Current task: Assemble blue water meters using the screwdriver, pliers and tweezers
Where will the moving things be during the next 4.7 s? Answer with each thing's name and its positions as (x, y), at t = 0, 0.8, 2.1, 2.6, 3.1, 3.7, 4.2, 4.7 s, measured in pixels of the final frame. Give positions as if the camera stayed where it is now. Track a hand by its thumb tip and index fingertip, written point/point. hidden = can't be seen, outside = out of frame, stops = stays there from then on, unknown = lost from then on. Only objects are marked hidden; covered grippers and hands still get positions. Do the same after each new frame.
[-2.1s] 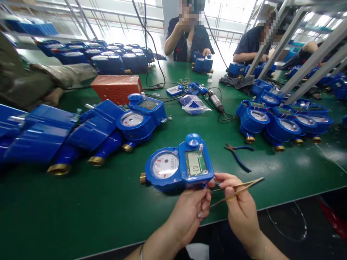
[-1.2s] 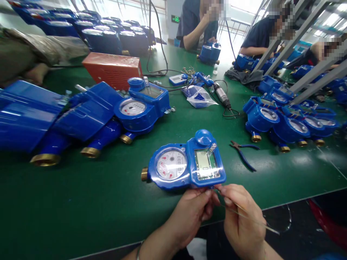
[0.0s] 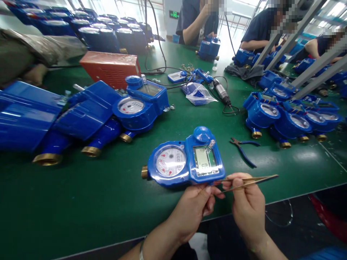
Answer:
blue water meter: (185, 160) (185, 161) (186, 162) (186, 159) (185, 164) (182, 166) (182, 169) (179, 164)
brass tweezers: (249, 181) (237, 176) (240, 182) (236, 182) (245, 184) (207, 170) (207, 175) (198, 167)
left hand: (214, 184)/(222, 191) (217, 186)/(222, 185) (214, 189)/(219, 186) (211, 187)/(219, 184) (198, 194)/(204, 196) (187, 191)/(194, 199) (190, 197)/(195, 200) (189, 188)/(194, 195)
right hand: (234, 180)/(226, 179) (229, 175)/(223, 179) (228, 185)/(220, 185) (228, 182)/(219, 185) (216, 189)/(204, 189) (191, 178)/(183, 181) (192, 180)/(183, 187) (184, 173)/(179, 179)

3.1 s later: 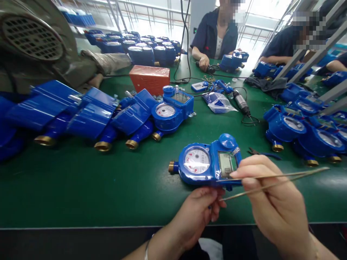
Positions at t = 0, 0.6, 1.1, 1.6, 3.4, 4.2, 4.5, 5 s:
blue water meter: (209, 162) (207, 164) (207, 166) (205, 161) (204, 155) stops
brass tweezers: (274, 181) (236, 167) (235, 171) (226, 164) (288, 172) (254, 176) stops
left hand: (219, 191)/(225, 195) (210, 187)/(216, 195) (213, 192)/(218, 196) (211, 184)/(216, 191) unknown
right hand: (244, 183)/(235, 181) (219, 173)/(213, 174) (219, 175)/(212, 179) (213, 168)/(209, 172) (272, 169)/(263, 166) (251, 178)/(245, 174) (254, 177)/(247, 175) (254, 178)/(247, 176)

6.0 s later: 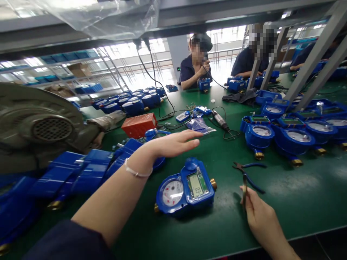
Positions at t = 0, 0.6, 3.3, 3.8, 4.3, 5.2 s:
blue water meter: (185, 190) (186, 200) (254, 106) (252, 120) stops
blue water meter: (154, 137) (154, 137) (154, 137) (154, 137) (158, 152) (182, 191)
brass tweezers: (245, 189) (228, 190) (250, 196) stops
blue-handled cutting pliers: (248, 172) (248, 172) (248, 172) (248, 172) (256, 180) (264, 183)
left hand: (200, 143)/(204, 137) (181, 199)/(189, 186) (284, 120)/(276, 116) (261, 201)/(246, 162) (163, 167)/(150, 151) (189, 254)/(187, 241)
right hand: (246, 200)/(240, 190) (238, 199)/(237, 192) (265, 180)/(265, 175) unknown

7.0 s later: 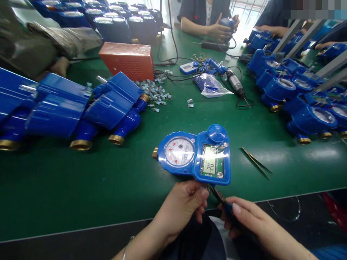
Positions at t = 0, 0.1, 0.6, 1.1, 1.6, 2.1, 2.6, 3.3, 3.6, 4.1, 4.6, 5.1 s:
blue water meter: (194, 155) (195, 157) (195, 157) (190, 155) (190, 156) (190, 156) (192, 157) (204, 152) (203, 150) (200, 150) (202, 151) (203, 153)
blue-handled cutting pliers: (224, 204) (224, 206) (222, 200) (220, 200) (248, 150) (234, 144) (242, 167) (242, 187) (247, 195) (232, 202) (227, 199) (225, 199)
small pale blue wire connector: hidden hidden hidden hidden (163, 184) (143, 117) hidden hidden hidden hidden hidden hidden
small pale blue wire connector: hidden hidden hidden hidden hidden hidden (224, 172) (224, 172) (219, 186) (213, 190) (210, 192) (208, 193)
left hand: (210, 187)/(208, 203) (210, 190)/(207, 206) (210, 195)/(212, 205) (206, 191)/(207, 197) (165, 184)/(169, 189) (149, 121)/(143, 108) (190, 155)/(192, 135) (221, 226)/(216, 210) (225, 190)/(224, 193) (211, 190)/(215, 200) (206, 191)/(213, 201) (202, 192)/(210, 203)
right hand: (233, 207)/(219, 209) (231, 208)/(221, 216) (228, 206)/(224, 219) (222, 211)/(221, 212) (241, 157)/(237, 151) (229, 147)/(224, 144) (239, 172)/(228, 168) (242, 201)/(228, 184) (246, 210)/(230, 190) (238, 213)/(221, 211) (231, 207)/(222, 218) (230, 207)/(225, 220)

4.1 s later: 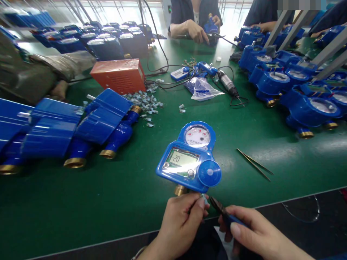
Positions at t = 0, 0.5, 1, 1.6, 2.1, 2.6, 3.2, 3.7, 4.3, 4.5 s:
blue water meter: (189, 159) (192, 160) (192, 161) (189, 160) (189, 161) (191, 162) (195, 166) (183, 171) (183, 166) (187, 166)
blue-handled cutting pliers: (225, 214) (219, 210) (217, 211) (217, 210) (214, 212) (216, 215) (242, 164) (217, 157) (233, 125) (238, 130)
small pale blue wire connector: (205, 201) (203, 203) (200, 204) (200, 204) (198, 204) (198, 202) (197, 207) (121, 188) hidden hidden
left hand: (203, 201)/(209, 211) (198, 202)/(208, 212) (194, 204)/(203, 215) (194, 203)/(203, 218) (193, 202)/(202, 216) (201, 204)/(204, 213) (199, 207)/(200, 219) (129, 187)/(135, 179) (166, 212)/(141, 168) (204, 212)/(151, 176)
right hand: (230, 227)/(216, 223) (223, 220)/(218, 231) (221, 220)/(221, 234) (221, 219)/(220, 235) (217, 219)/(218, 234) (213, 227)/(215, 235) (224, 177)/(233, 153) (208, 163)/(212, 145) (229, 128)/(235, 120) (245, 148)/(243, 141)

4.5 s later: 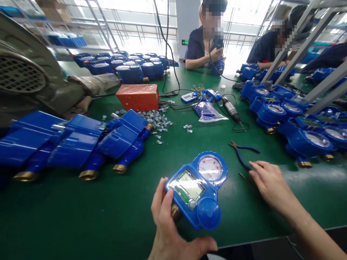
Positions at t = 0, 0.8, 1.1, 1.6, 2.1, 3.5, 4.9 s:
blue water meter: (197, 188) (202, 187) (203, 184) (207, 181) (207, 182) (210, 176) (210, 174)
brass tweezers: (247, 181) (279, 257) outside (264, 259) (253, 247) (243, 223) (241, 226)
left hand: (211, 238)/(168, 195) (189, 219)/(207, 221) (193, 210)/(215, 213) (190, 206)/(222, 200) (191, 202)/(220, 192) (192, 191)/(220, 189) (193, 189)/(224, 190)
right hand: (250, 173)/(248, 165) (267, 251)/(272, 244) (262, 245)/(258, 247) (243, 242)/(251, 245) (233, 234)/(230, 231) (226, 216)/(219, 217) (220, 217)/(215, 215)

